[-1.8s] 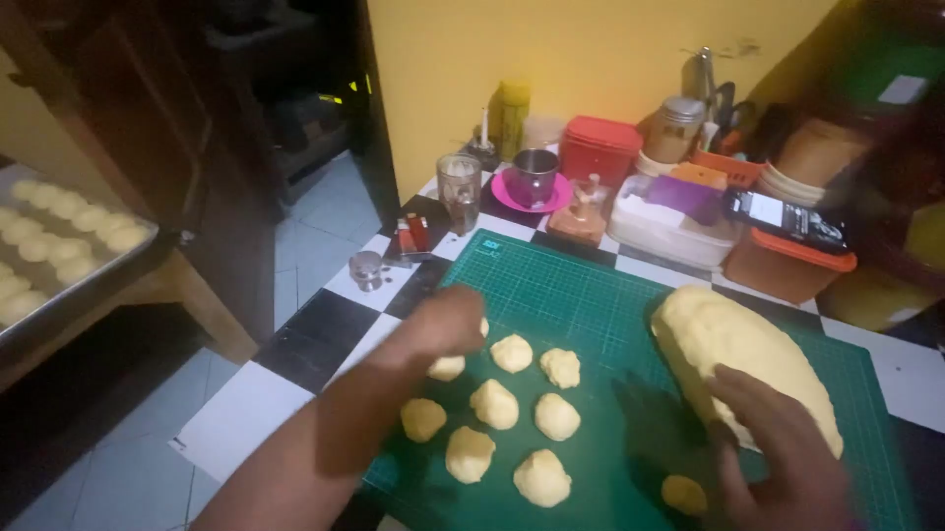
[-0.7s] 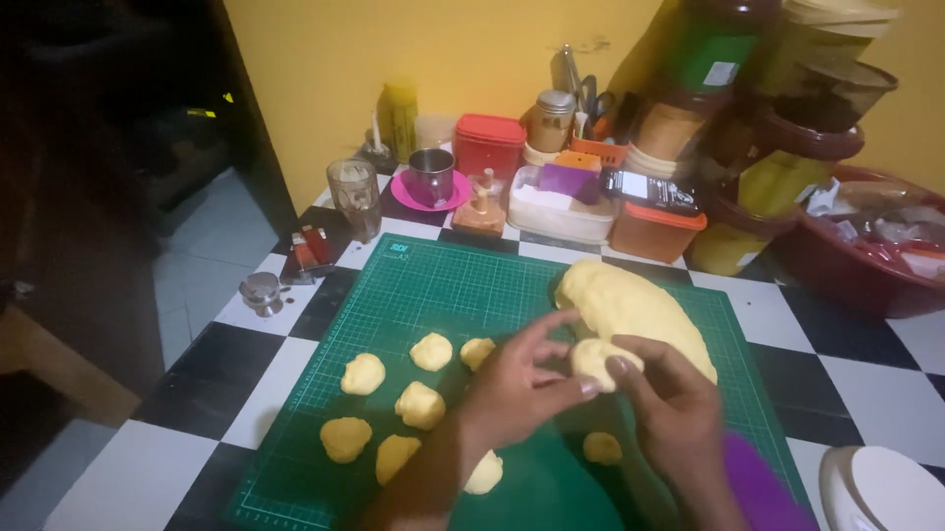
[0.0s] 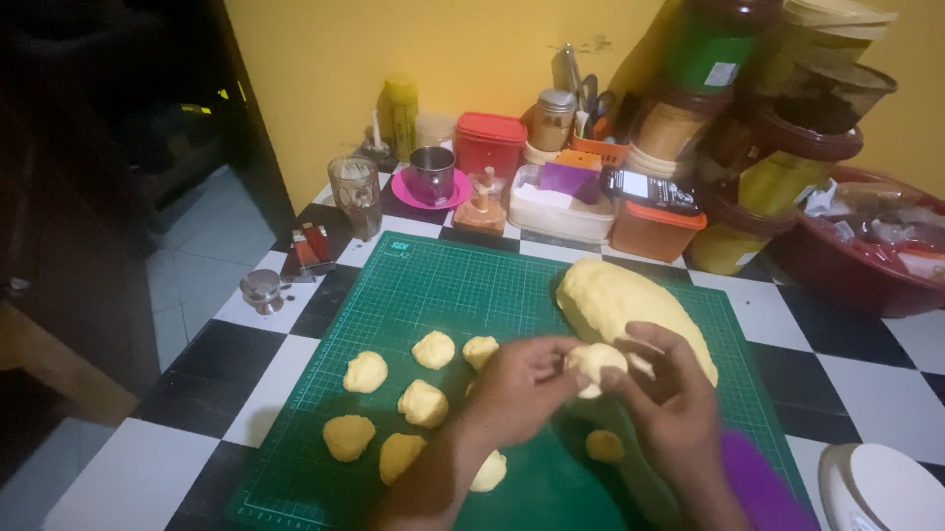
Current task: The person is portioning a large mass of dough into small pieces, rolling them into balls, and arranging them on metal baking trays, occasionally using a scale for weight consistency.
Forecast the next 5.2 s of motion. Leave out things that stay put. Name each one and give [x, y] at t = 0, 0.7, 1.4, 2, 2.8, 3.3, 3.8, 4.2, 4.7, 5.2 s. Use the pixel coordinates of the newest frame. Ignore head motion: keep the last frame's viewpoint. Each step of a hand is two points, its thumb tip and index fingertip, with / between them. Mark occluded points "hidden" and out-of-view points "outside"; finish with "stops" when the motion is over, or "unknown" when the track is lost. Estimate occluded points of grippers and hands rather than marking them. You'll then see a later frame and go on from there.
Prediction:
small dough ball: [596, 367] [597, 362] [603, 360] [596, 360] [611, 384] [619, 397] [615, 387] [618, 386] [616, 378] [616, 401]
left hand: [586, 378]/[587, 347] [597, 368]/[603, 369] [584, 352]/[602, 393] [588, 383]/[597, 327] [576, 381]/[569, 398] [592, 410]/[611, 410] [608, 380]/[621, 374] [616, 377]/[629, 393] [610, 369]/[621, 357] [612, 383]/[634, 398]
right hand: [609, 376]/[626, 335] [613, 370]/[616, 354] stops

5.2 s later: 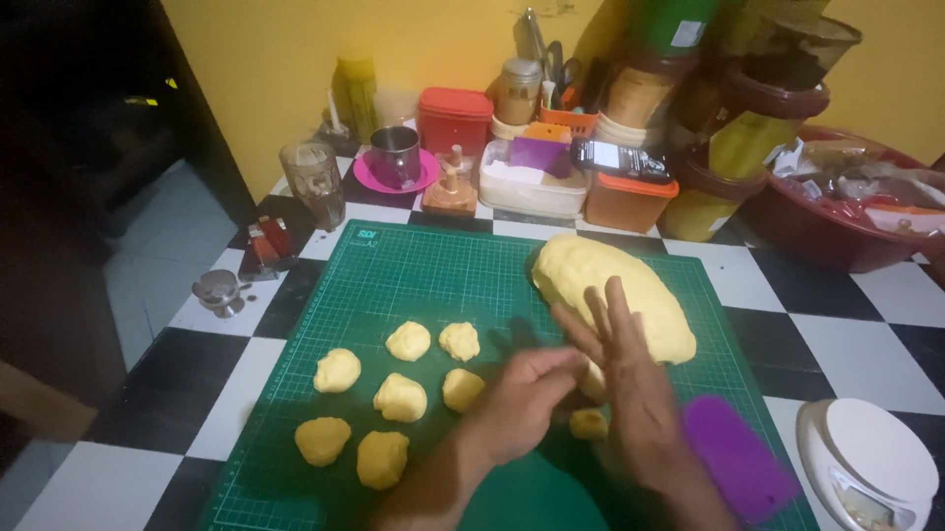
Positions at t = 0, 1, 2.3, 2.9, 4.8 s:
small dough ball: [594, 381] [577, 368] [928, 427] [928, 427] hidden
tiny dough scrap: [588, 423] [588, 423] [593, 402] [606, 398] [606, 398]
left hand: [589, 363]/[612, 376] [578, 346]/[613, 367] [593, 425]/[600, 385] [601, 436]/[608, 357] unknown
right hand: [628, 359]/[617, 278] [571, 390]/[600, 298] outside outside unknown

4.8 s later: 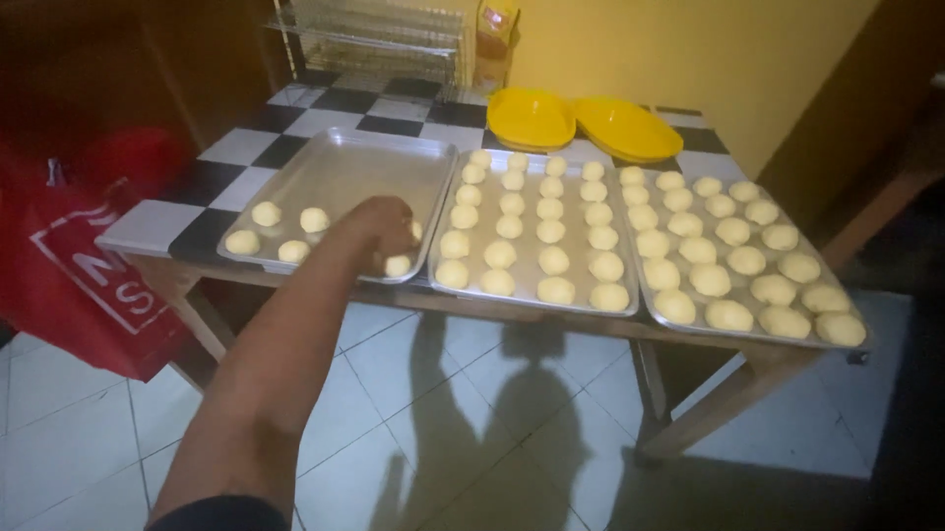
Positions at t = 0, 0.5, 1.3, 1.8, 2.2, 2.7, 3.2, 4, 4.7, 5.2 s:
small dough ball: [412, 232] [419, 214] hidden hidden hidden hidden hidden hidden hidden hidden
left hand: [412, 243]/[406, 230] [414, 233]/[414, 201] unknown

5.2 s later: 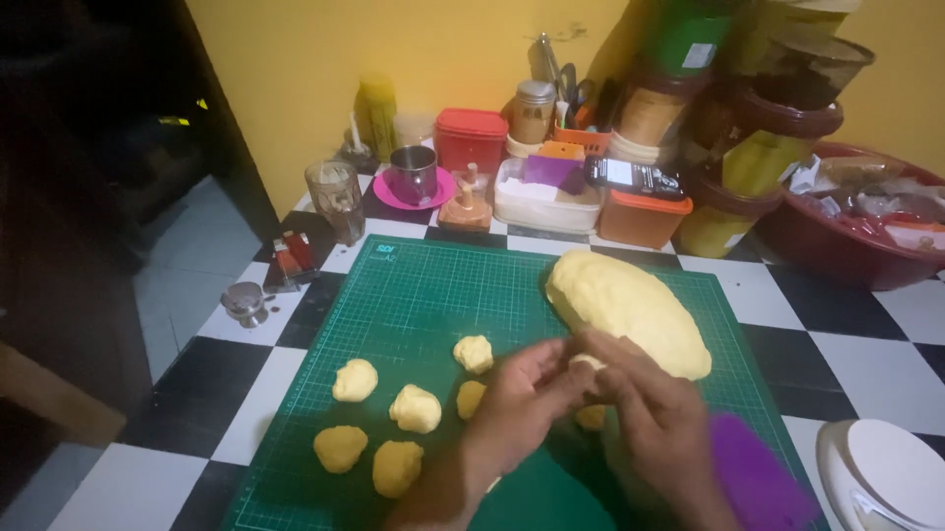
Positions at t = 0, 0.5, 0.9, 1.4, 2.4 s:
small dough ball: [588, 367] [596, 390] [597, 387] [597, 374] [632, 383]
left hand: [591, 364]/[597, 341] [578, 359]/[616, 367] [592, 370]/[608, 357] [580, 355]/[611, 353] [603, 396]/[606, 405]
right hand: [605, 371]/[589, 337] [606, 372]/[642, 310] [615, 369]/[654, 305] [625, 371]/[675, 292] [629, 405]/[691, 313]

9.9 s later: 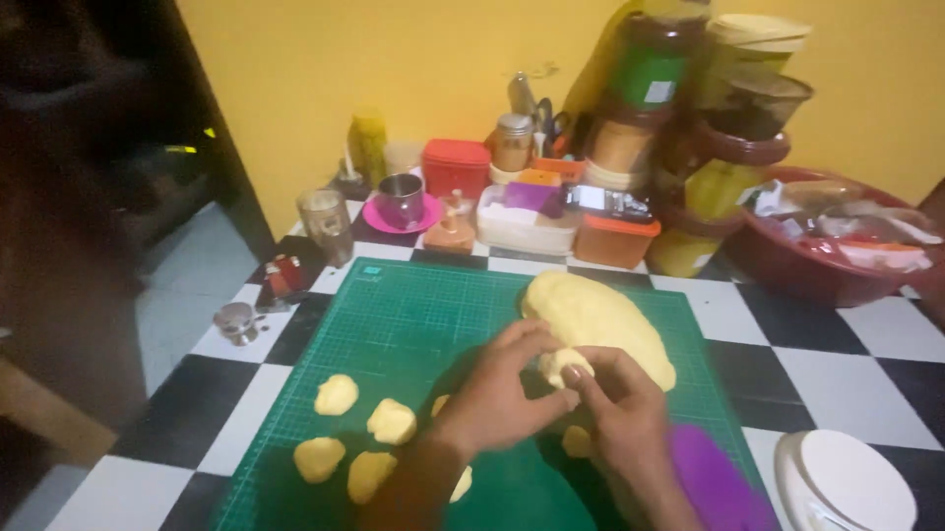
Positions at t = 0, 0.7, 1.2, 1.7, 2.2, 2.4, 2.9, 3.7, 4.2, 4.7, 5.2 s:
small dough ball: [565, 369] [526, 372] [530, 370] [528, 374] [522, 384] [509, 385] [532, 389] [539, 396] [540, 393] [534, 379] [534, 396]
left hand: [574, 389]/[564, 350] [543, 382]/[546, 360] [539, 380]/[541, 338] [542, 391]/[550, 345] [532, 379]/[562, 385] [541, 376]/[556, 393] [554, 397]/[566, 408] [560, 386]/[582, 413] [562, 388]/[582, 381] [555, 385]/[569, 357] [556, 388]/[572, 362]
right hand: [568, 367]/[566, 361] [565, 374]/[557, 361] [565, 384]/[566, 358] [555, 385]/[565, 367] [545, 399]/[555, 398] [543, 426]/[539, 385] [563, 400]/[560, 360] [586, 380]/[564, 372] [581, 380]/[568, 375] [601, 364]/[589, 324] [574, 386]/[572, 351]

